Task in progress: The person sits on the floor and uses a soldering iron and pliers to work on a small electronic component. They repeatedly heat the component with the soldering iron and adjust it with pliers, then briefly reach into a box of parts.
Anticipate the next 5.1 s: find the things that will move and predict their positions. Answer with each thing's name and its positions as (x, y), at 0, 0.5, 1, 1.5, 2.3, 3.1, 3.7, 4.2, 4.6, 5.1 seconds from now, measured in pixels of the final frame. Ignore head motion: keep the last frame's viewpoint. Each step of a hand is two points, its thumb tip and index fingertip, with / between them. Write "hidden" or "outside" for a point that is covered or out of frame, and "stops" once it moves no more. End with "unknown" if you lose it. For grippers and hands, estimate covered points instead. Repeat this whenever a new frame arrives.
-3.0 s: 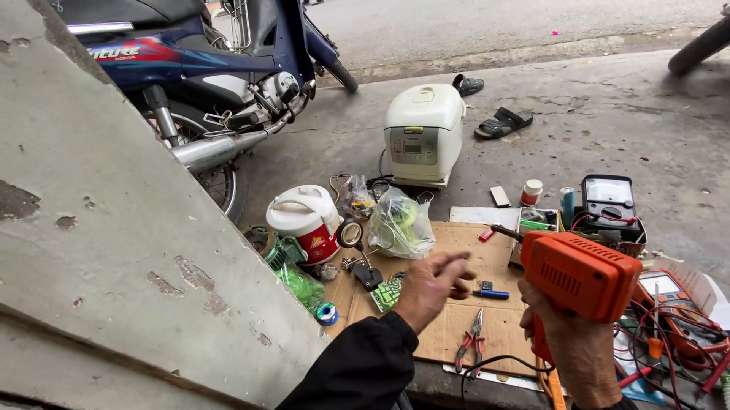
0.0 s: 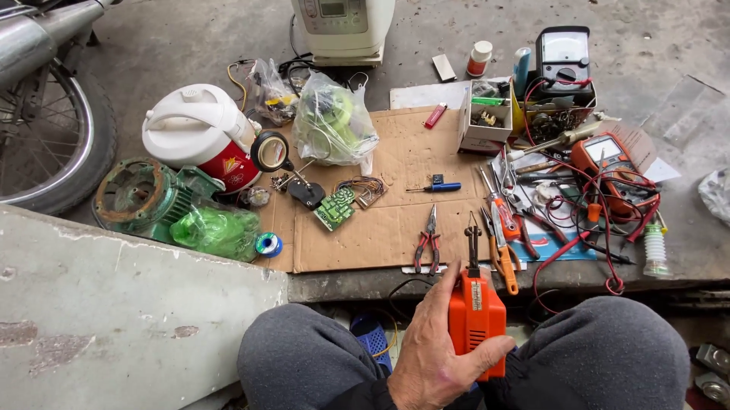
orange soldering gun: (476, 319) (467, 318) (464, 317) (449, 311) (372, 262) (357, 254) (364, 270) (371, 282) stops
red-handled needle-nose pliers: (429, 238) (429, 238) (429, 238) (429, 238) (429, 238) (459, 240) (484, 347) (483, 350) (487, 350) (491, 350)
left hand: (509, 340)/(454, 259) (504, 334)/(441, 260) (506, 342)/(441, 261) (491, 342)/(425, 264) (340, 261)/(364, 247) (299, 261)/(335, 230) (301, 260)/(358, 227) (306, 274)/(366, 247) (305, 280)/(364, 259) (310, 281)/(371, 260)

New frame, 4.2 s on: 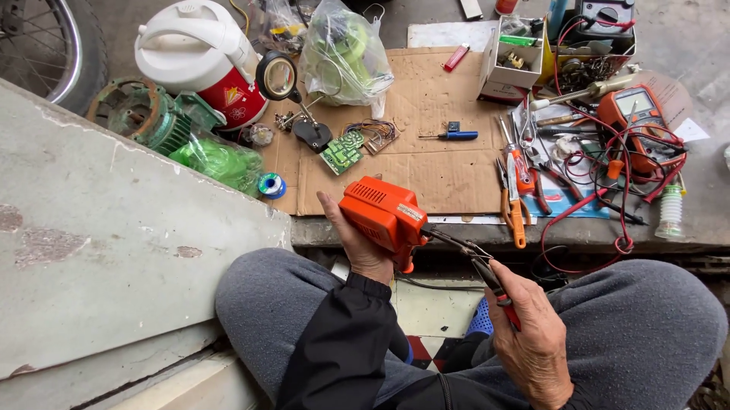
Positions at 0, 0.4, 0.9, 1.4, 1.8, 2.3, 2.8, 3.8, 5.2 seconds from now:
orange soldering gun: (384, 216) (383, 219) (387, 222) (391, 223) (395, 224) (399, 224) (405, 229) (406, 230) (411, 233)
red-handled needle-nose pliers: (496, 287) (500, 287) (504, 286) (507, 284) (508, 279) (508, 277) stops
left hand: (318, 204)/(381, 181) (317, 209)/(378, 193) (322, 212)/(385, 196) (329, 210)/(386, 201) (333, 208)/(394, 201) (339, 206)/(396, 204) (349, 210)/(386, 225) (351, 208)/(388, 225) (357, 211)/(393, 227)
right hand: (489, 295)/(493, 262) (494, 293)/(499, 261) (496, 290)/(501, 262) (506, 287)/(510, 260) (508, 284)/(512, 257) (500, 280)/(510, 253) (500, 279)/(511, 253) (499, 282)/(509, 254) (496, 285)/(503, 261)

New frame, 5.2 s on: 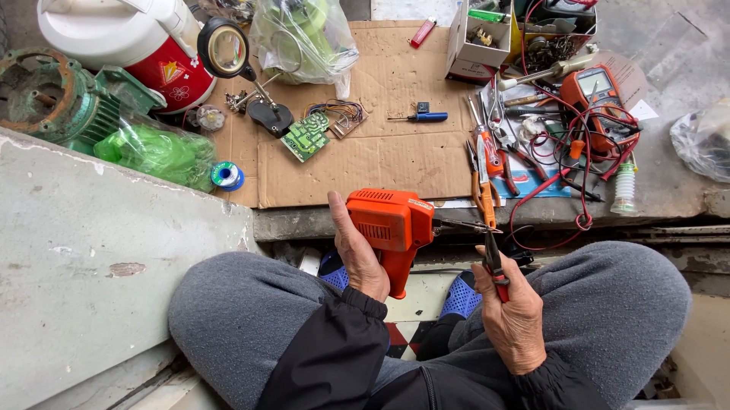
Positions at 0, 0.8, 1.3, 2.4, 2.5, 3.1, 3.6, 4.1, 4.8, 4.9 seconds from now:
red-handled needle-nose pliers: (495, 265) (500, 268) (501, 265) (496, 265) (497, 266) (499, 266) (500, 262) (497, 260) (462, 220) (452, 194)
left hand: (329, 203)/(369, 218) (327, 200)/(366, 221) (330, 197)/(364, 226) (332, 192)/(361, 228) (332, 193)/(363, 227) (334, 193)/(366, 226) (341, 195)/(366, 234) (349, 203)/(374, 238) (337, 202)/(350, 216) (346, 202)/(350, 211)
right hand: (475, 272)/(481, 247) (484, 269)/(495, 239) (489, 265)/(499, 234) (477, 276)/(483, 253) (476, 276)/(484, 257) (477, 275)/(482, 263) (478, 268)/(483, 260) (477, 265)/(482, 262) (449, 232)/(462, 240) (442, 211)/(457, 202)

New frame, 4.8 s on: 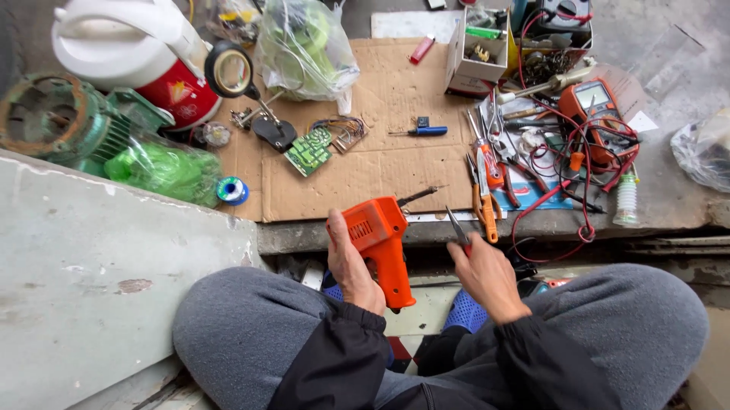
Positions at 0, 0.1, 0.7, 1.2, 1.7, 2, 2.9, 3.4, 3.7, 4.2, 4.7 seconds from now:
orange soldering gun: (375, 232) (377, 232) (439, 271) (458, 292) (453, 290) (448, 286) (449, 294) (454, 297) (457, 297) (459, 290) (459, 287)
red-handled needle-nose pliers: (461, 233) (451, 207) (453, 198) stops
left hand: (336, 217)/(349, 230) (344, 218)/(349, 226) (430, 292)/(411, 266) (466, 312)/(432, 260) (463, 305)/(429, 256) (457, 300)/(423, 254) (461, 314)/(428, 261) (467, 321)/(430, 264) (469, 323)/(438, 262) (468, 310)/(441, 252) (467, 305)/(441, 248)
right hand: (448, 246)/(461, 253) (440, 225)/(455, 216) (428, 269)/(431, 248) (434, 268)/(421, 249) (430, 265)/(420, 245) (427, 265)/(418, 246) (428, 268)/(422, 246) (428, 265)/(423, 242) (430, 270)/(427, 246) (430, 266)/(428, 241) (430, 262)/(428, 236)

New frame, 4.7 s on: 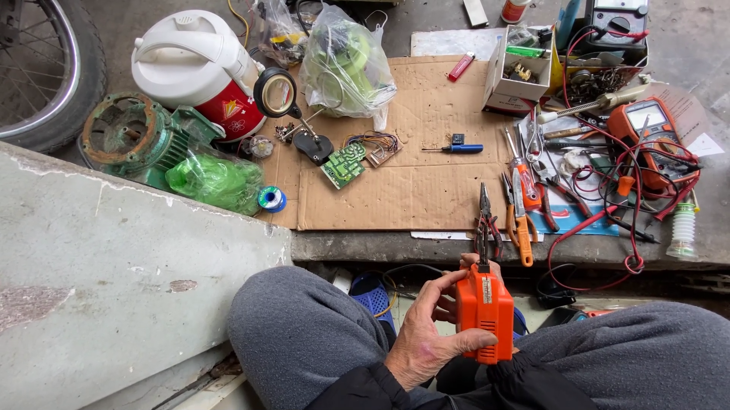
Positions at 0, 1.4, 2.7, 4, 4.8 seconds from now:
orange soldering gun: (485, 314) (470, 308) (468, 316) (467, 318) (553, 267)
left hand: (489, 336)/(467, 273) (474, 320)/(459, 267) (476, 332)/(458, 276) (470, 335)/(456, 281) (435, 244)/(459, 247)
right hand: (456, 285)/(456, 258) (449, 289)/(454, 261) (452, 292)/(461, 262) (458, 292)/(467, 261) (526, 259)/(555, 232)

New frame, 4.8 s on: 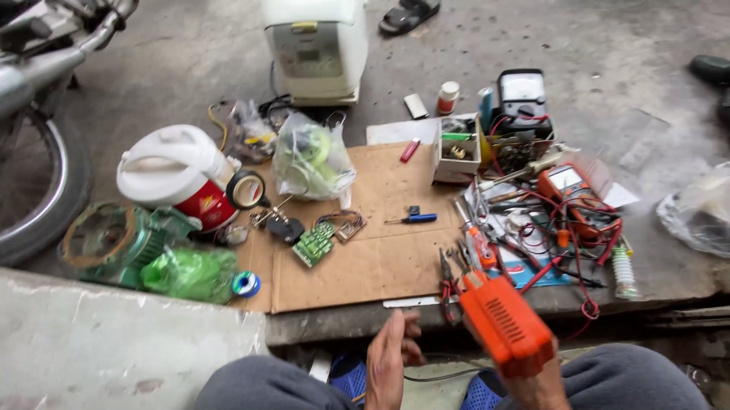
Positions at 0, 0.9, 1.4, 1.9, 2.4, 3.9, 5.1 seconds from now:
orange soldering gun: (504, 323) hidden hidden hidden (542, 210) (486, 165) (481, 169)
small white parts box: (457, 149) (465, 149) (443, 163) (441, 165) (441, 165) (433, 173) (436, 171)
small beige electronic component: (457, 151) (457, 151) (457, 151) (457, 151) (443, 163) (445, 147) (445, 147)
left hand: (395, 313)/(420, 313) (449, 157)/(443, 172) (428, 178)/(425, 190) (440, 174)/(427, 169) (446, 169)/(431, 172) (422, 192)/(413, 190) (429, 193)/(417, 191)

